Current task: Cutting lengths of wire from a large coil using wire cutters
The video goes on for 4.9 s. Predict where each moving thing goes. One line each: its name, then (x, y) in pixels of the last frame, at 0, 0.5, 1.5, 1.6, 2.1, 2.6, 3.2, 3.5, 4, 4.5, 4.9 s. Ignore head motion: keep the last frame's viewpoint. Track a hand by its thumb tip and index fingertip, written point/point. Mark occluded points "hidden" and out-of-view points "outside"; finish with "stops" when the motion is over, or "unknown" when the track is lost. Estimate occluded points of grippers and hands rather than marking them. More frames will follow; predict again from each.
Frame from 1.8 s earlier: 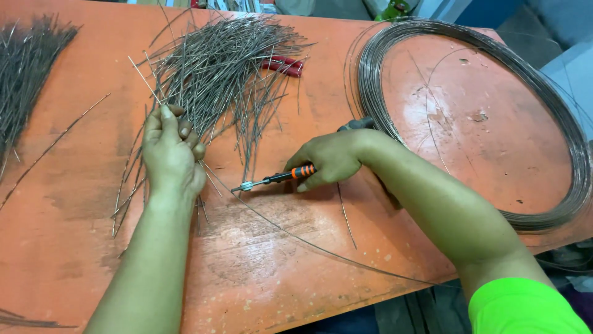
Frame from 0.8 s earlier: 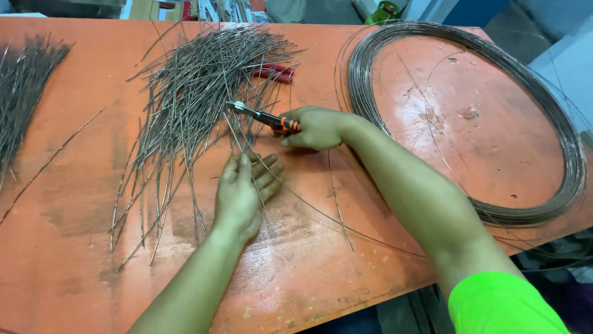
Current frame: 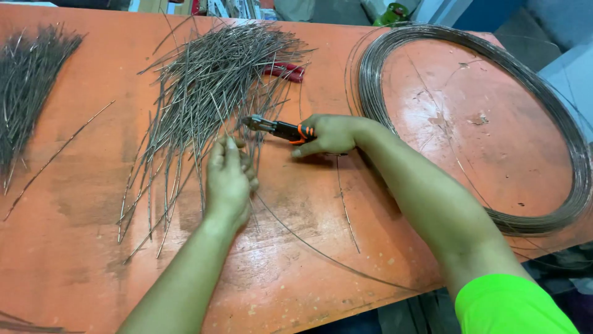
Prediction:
orange and black wire cutters: (288, 132) (284, 177) (284, 169) (283, 147) (277, 119) (283, 129) (279, 137) (274, 151) (281, 169) stops
long strand of coil wire: (292, 233) (284, 230) (291, 223) (302, 211) (319, 220) (322, 220) (370, 171) (397, 143) (447, 91) (447, 91) (390, 162)
short straight wire piece: (232, 148) (176, 132) (184, 140) (209, 148) (257, 170) (257, 172) (235, 167) (235, 169) (243, 173) (248, 173) (255, 174)
left hand: (229, 140)/(242, 143) (165, 119)/(180, 119) (172, 123)/(186, 120) (200, 131)/(212, 129) (254, 151)/(267, 153) (253, 156)/(265, 157) (224, 149)/(236, 146) (226, 149)/(236, 147) (237, 148)/(249, 148) (246, 147)/(256, 147) (255, 151)/(269, 152)
right hand: (297, 152)/(298, 146) (299, 194)/(292, 184) (296, 183)/(284, 170) (294, 164)/(283, 151) (288, 141)/(284, 133) (287, 155)/(299, 155) (283, 160)/(286, 153) (275, 182)/(283, 145) (275, 190)/(284, 152) (382, 121)/(410, 95) (331, 156)/(333, 133)

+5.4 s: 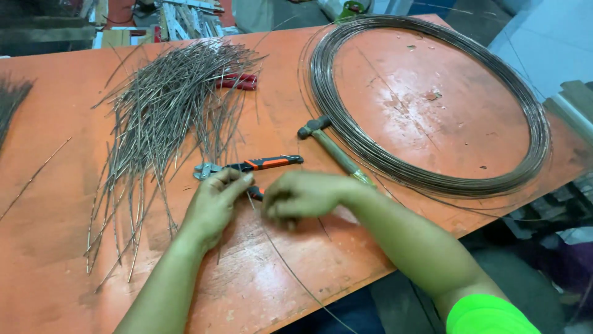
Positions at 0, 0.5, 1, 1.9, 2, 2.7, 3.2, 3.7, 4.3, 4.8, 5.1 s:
long strand of coil wire: (276, 250) (290, 227) (277, 221) (276, 212) (269, 230) (282, 211) (253, 236) (274, 197) (271, 216) (264, 233) (271, 205)
short straight wire piece: (227, 199) (280, 194) (213, 198) (210, 193) (210, 192) (280, 209) (212, 195) (276, 203) (239, 197) (211, 192) (268, 188)
left hand: (251, 176)/(253, 177) (289, 223)/(285, 225) (238, 168)/(239, 167) (276, 202)/(277, 211) (243, 173)/(242, 180) (295, 233)/(286, 239) (239, 170)/(243, 173) (291, 226)/(277, 231) (256, 200)/(251, 203) (244, 184)/(248, 181) (282, 216)/(277, 221)
right hand: (270, 216)/(268, 223) (258, 159)/(257, 143) (271, 225)/(276, 215) (260, 189)/(267, 197) (266, 235)/(268, 234) (266, 158)/(252, 154) (272, 282)/(274, 281) (271, 152)/(259, 153) (262, 205)/(265, 206) (267, 241)/(267, 248) (264, 161)/(250, 162)

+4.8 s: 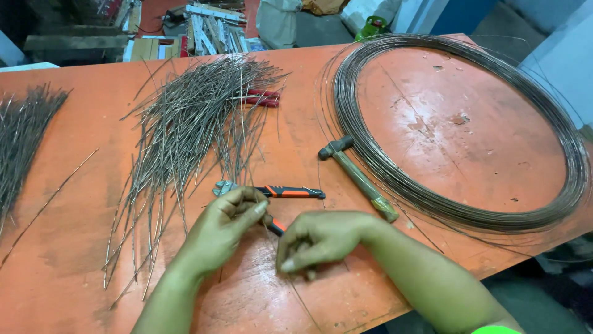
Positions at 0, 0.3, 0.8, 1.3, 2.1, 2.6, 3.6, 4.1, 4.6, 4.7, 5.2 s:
orange and black wire cutters: (269, 199) (269, 199) (269, 199) (269, 199) (269, 199) (269, 199) (264, 168) (261, 195) (252, 236) (250, 240) (248, 243)
long strand of coil wire: (283, 264) (291, 233) (277, 247) (265, 256) (245, 265) (237, 268) (236, 284) (232, 287) (222, 297) stops
short straight wire piece: (230, 213) (288, 213) (216, 208) (230, 201) (183, 188) (190, 186) (171, 183) (160, 180) (142, 176) (144, 178) (153, 176)
left hand: (264, 207)/(267, 203) (301, 244)/(295, 248) (233, 183)/(241, 178) (247, 191)/(254, 181) (174, 165)/(191, 151) (182, 164)/(200, 155) (168, 161)/(185, 154) (155, 159)/(174, 148) (135, 158)/(153, 145) (135, 158)/(153, 145) (148, 157)/(165, 146)
right hand: (284, 270)/(284, 276) (284, 185)/(270, 183) (274, 249)/(273, 249) (262, 263)/(262, 268) (261, 297)/(267, 299) (252, 303)/(271, 302) (282, 173)/(291, 176) (287, 210)/(277, 203) (276, 243)/(256, 239) (276, 244)/(254, 243) (278, 242)/(251, 245)

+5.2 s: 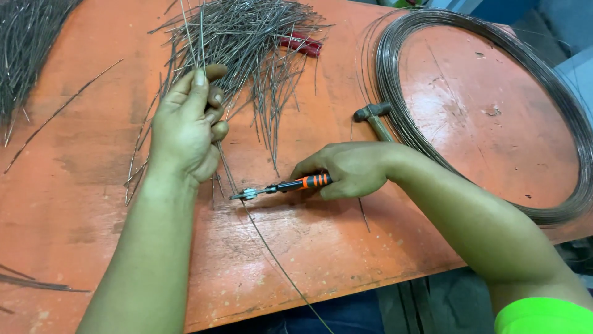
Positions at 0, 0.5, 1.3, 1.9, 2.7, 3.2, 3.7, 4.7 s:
orange and black wire cutters: (291, 186) (292, 181) (322, 95) (311, 100) (299, 169) (290, 176) (315, 94) (313, 116)
long strand of coil wire: (259, 234) (265, 233) (302, 214) (283, 220) (261, 226) (262, 230) (299, 213) (273, 224)
short straight wire piece: (204, 96) (203, 103) (276, 153) (268, 147) (199, 100) (199, 100) (258, 141) (244, 127)
left hand: (203, 72)/(222, 65) (197, 76)/(216, 68) (280, 126)/(297, 126) (268, 123)/(287, 123) (191, 78)/(211, 77) (194, 78)/(212, 78) (259, 112)/(275, 112) (242, 104)/(259, 107)
right hand: (322, 190)/(289, 190) (316, 193)/(301, 189) (327, 130)/(326, 126) (313, 129)/(320, 127) (316, 185)/(315, 178) (305, 191)/(304, 186) (322, 121)/(325, 121) (320, 141)/(326, 142)

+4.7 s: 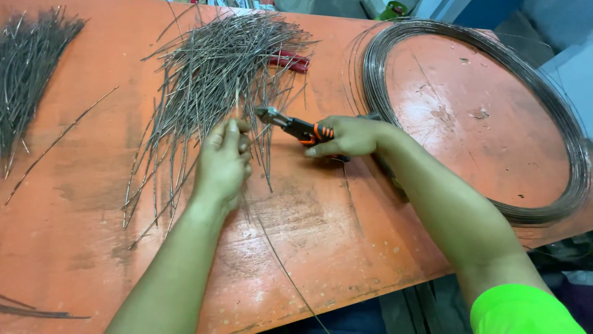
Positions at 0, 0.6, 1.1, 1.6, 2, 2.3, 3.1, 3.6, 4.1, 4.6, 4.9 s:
orange and black wire cutters: (302, 131) (285, 190) (281, 178) (300, 109) (301, 114) (301, 117) (281, 194) (270, 191) (285, 126) (291, 107) (291, 110)
long strand of coil wire: (268, 239) (257, 246) (263, 245) (283, 227) (269, 234) (265, 240) (247, 251) (244, 248) (264, 237) (267, 234) (253, 238)
short straight wire piece: (235, 147) (183, 122) (185, 127) (253, 160) (254, 160) (250, 156) (183, 120) (178, 117) (197, 134) (245, 156) (240, 154)
left hand: (232, 124)/(249, 127) (173, 100)/(192, 101) (175, 105)/(195, 100) (255, 132)/(272, 134) (256, 131)/(271, 137) (252, 131)/(267, 136) (172, 95)/(191, 97) (167, 94)/(187, 92) (192, 105)/(210, 103) (248, 128)/(264, 127) (242, 128)/(259, 128)
right hand: (311, 155)/(317, 156) (299, 206)/(294, 198) (297, 193)/(292, 185) (304, 140)/(306, 133) (303, 140)/(304, 136) (303, 141)/(310, 146) (297, 210)/(287, 198) (285, 206)/(277, 198) (295, 153)/(288, 138) (294, 139)/(298, 136) (291, 143)/(296, 139)

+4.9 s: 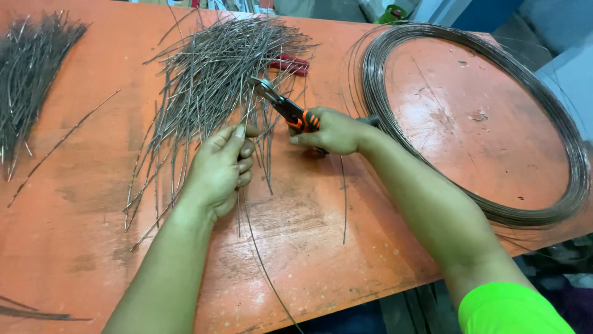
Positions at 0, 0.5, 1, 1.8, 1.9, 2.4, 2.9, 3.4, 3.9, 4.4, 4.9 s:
orange and black wire cutters: (291, 112) (287, 134) (274, 194) (280, 151) (284, 125) (290, 108) (294, 114) (284, 170) (285, 178) (302, 141) (294, 116)
long strand of coil wire: (254, 239) (242, 247) (245, 252) (275, 234) (299, 229) (300, 231) (283, 239) (288, 227) (292, 226) (331, 196) (341, 186)
short straight wire piece: (241, 156) (199, 132) (175, 120) (193, 134) (219, 142) (252, 157) (249, 158) (190, 128) (181, 122) (216, 138) (285, 173)
left hand: (242, 131)/(259, 131) (196, 110)/(212, 109) (166, 98)/(183, 97) (186, 109)/(202, 104) (214, 120)/(231, 117) (251, 132)/(267, 134) (248, 134)/(262, 139) (178, 109)/(195, 109) (170, 102)/(187, 104) (206, 119)/(224, 115) (278, 149)/(295, 144)
right hand: (291, 145)/(296, 142) (296, 158)/(298, 157) (288, 209)/(278, 201) (290, 172)/(280, 162) (295, 152)/(289, 139) (296, 137)/(298, 134) (296, 144)/(305, 148) (297, 187)/(298, 182) (301, 191)/(297, 188) (311, 163)/(303, 152) (305, 137)/(301, 136)

